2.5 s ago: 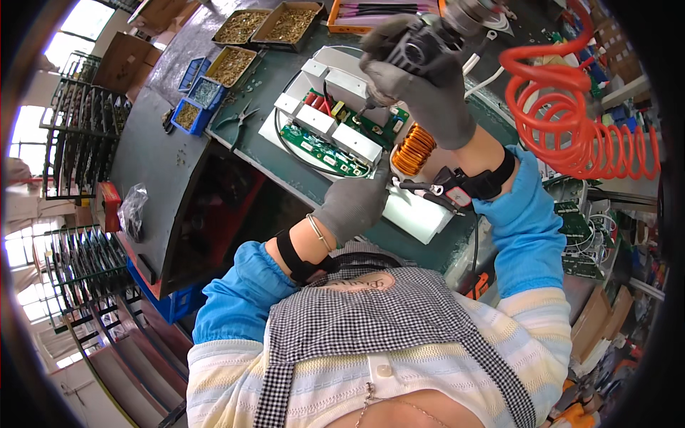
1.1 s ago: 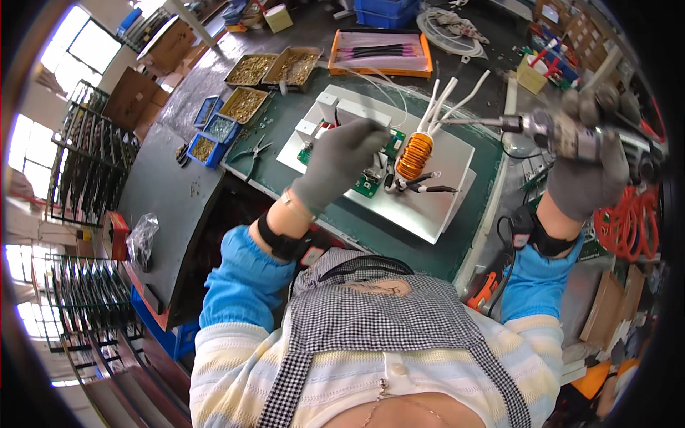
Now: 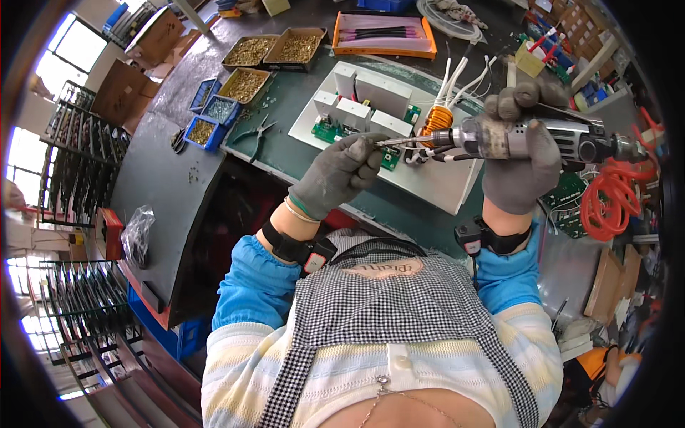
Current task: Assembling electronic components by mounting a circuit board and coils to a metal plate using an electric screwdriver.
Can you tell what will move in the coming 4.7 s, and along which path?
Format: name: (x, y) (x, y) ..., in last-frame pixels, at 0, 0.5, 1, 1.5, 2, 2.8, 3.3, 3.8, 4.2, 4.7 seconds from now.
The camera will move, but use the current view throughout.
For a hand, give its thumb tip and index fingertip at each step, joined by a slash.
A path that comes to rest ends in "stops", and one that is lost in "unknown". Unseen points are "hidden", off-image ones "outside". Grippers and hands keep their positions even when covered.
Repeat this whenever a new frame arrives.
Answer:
pneumatic screwdriver with red hose: (519, 140) (549, 153) (600, 208) (589, 184) (560, 152) (457, 125) (434, 94) (423, 89) (472, 94) (493, 130)
small brass screw: (379, 143) (411, 143) (495, 135) (476, 129) (417, 127) (370, 151) hidden hidden hidden hidden
left hand: (359, 135)/(386, 138) (414, 163)/(411, 138) (469, 154)/(481, 191) (375, 174)/(384, 180) (398, 155)/(405, 165) (407, 162)/(411, 179) (408, 167)/(409, 183) (408, 166)/(407, 186) (361, 165)/(376, 161) (374, 168)/(382, 161)
right hand: (539, 130)/(550, 85) (570, 133)/(561, 119) (624, 213)/(627, 196) (617, 185)/(616, 168) (590, 141)/(588, 117) (423, 116)/(437, 91) (393, 101)/(402, 74) (386, 103)/(392, 77) (460, 73)/(455, 44) (494, 106)/(501, 80)

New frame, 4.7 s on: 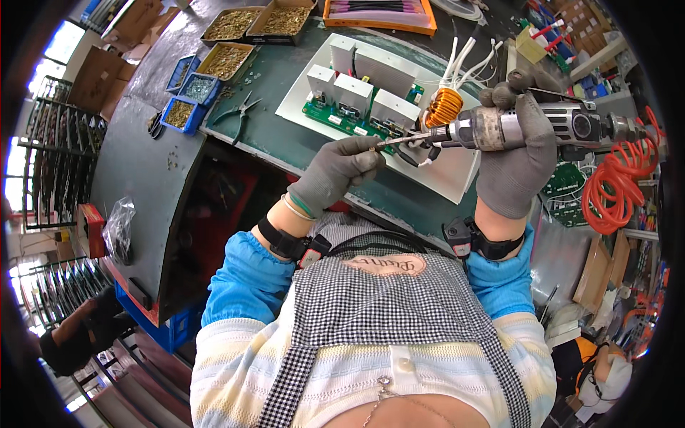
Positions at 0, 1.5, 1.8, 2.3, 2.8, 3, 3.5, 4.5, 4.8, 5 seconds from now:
pneumatic screwdriver with red hose: (519, 127) (597, 226) (590, 202) (575, 185) (557, 155) (543, 150) (502, 129) (419, 58) (429, 52) (447, 58)
small brass screw: (379, 144) (495, 142) (475, 136) (451, 136) (415, 133) (408, 139) (385, 141) hidden hidden hidden
left hand: (375, 152)/(382, 144) (462, 157)/(474, 185) (388, 182)/(375, 180) (377, 173)/(369, 169) (367, 134)/(383, 138) (384, 138)/(388, 152) (385, 142)/(385, 161) (392, 143)/(385, 161) (392, 140)/(389, 158) (372, 149)/(372, 158)
right hand: (524, 102)/(531, 75) (624, 233)/(627, 216) (616, 201)/(619, 183) (601, 180)/(605, 165) (583, 140)/(579, 121) (561, 130)/(571, 113) (482, 105)/(501, 84) (374, 70)/(384, 38) (375, 71)/(385, 53) (396, 61)/(405, 31)

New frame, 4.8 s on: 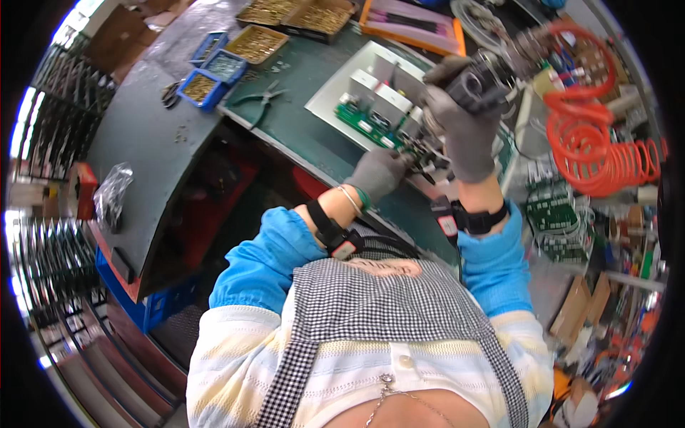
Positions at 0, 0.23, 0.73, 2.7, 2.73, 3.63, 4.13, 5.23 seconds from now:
pneumatic screwdriver with red hose: (476, 86) (495, 97) (491, 89) (457, 111) (455, 110) (386, 45) (486, 216) (444, 160)
left hand: (411, 155)/(404, 172) (391, 161)/(388, 169) (251, 77)/(254, 76) (218, 58)/(225, 55) (219, 58)/(226, 55) (270, 45)/(287, 56) (359, 108)/(372, 127) (446, 142)/(446, 150)
right hand: (426, 90)/(437, 77) (451, 88)/(464, 64) (492, 70)/(503, 53) (475, 92)/(497, 72) (473, 90)/(495, 69) (414, 18)/outside (518, 210)/(555, 187) (387, 290)/(412, 274)

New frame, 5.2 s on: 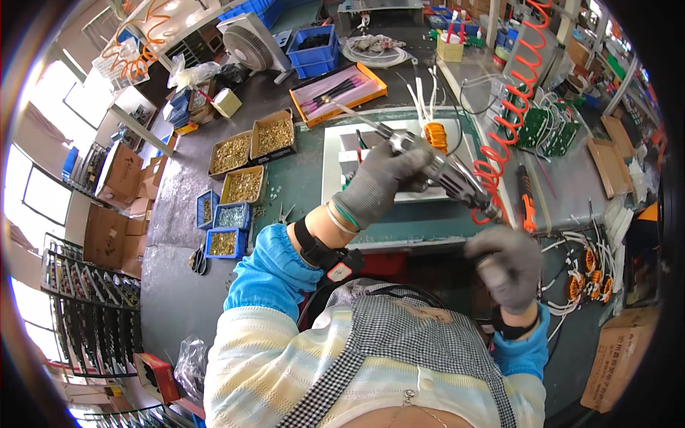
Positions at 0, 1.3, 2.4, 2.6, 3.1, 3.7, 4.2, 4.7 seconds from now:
pneumatic screwdriver with red hose: (433, 165) (457, 205) (422, 270) (426, 281) (438, 288) (423, 250) (422, 242) (421, 233)
black cable with pink ends: hidden (341, 97) (373, 69) (394, 83) (459, 151) (468, 146) (467, 142) (466, 137)
left hand: (426, 154)/(430, 158) (325, 100)/(323, 101) (382, 118)/(379, 117) (401, 138)/(395, 134) (443, 183)/(435, 177) (448, 159)/(443, 153) (448, 154)/(443, 151) (446, 146)/(441, 143)
right hand: (467, 261)/(472, 238) (428, 211)/(458, 203) (410, 303)/(420, 256) (417, 315)/(426, 270) (435, 307)/(429, 281) (419, 257)/(415, 245) (422, 242)/(414, 238) (420, 232)/(413, 230)

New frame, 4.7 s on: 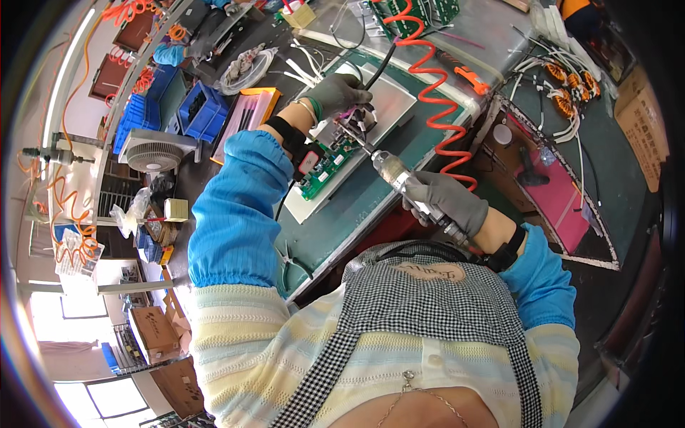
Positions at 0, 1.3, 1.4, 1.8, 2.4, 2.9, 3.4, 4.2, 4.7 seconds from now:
pneumatic screwdriver with red hose: (410, 189) (343, 45) (329, 50) stops
metal plate with circuit board and coil: (342, 144) (342, 144) (342, 144) (317, 136) (320, 123) (490, 138) (642, 286) hidden hidden
black cable with pink ends: (378, 73) (384, 114) (384, 114) (384, 114) (408, 167) (482, 235) (564, 308) (616, 311) (632, 307)
left hand: (367, 96)/(362, 98) (344, 223)/(343, 223) (349, 219)/(347, 219) (348, 171)/(356, 167) (366, 191)/(363, 173) (441, 217)/(449, 186) (602, 257)/(599, 242) (639, 271)/(637, 273) (618, 198)/(616, 200)
right hand: (408, 189)/(402, 192) (364, 59)/(364, 59) (357, 56)/(358, 58) (301, 90)/(313, 95) (321, 70)/(332, 72) (558, 110)/(553, 108) (640, 303)/(636, 291) unknown

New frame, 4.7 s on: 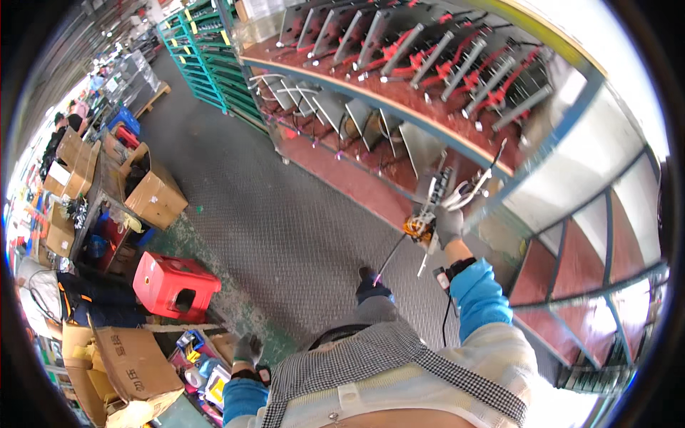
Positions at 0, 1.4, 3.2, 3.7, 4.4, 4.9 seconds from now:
left hand: (244, 333)/(248, 331) (341, 403)/(338, 403) outside unknown
right hand: (437, 207)/(439, 207) (307, 220)/(305, 217) unknown

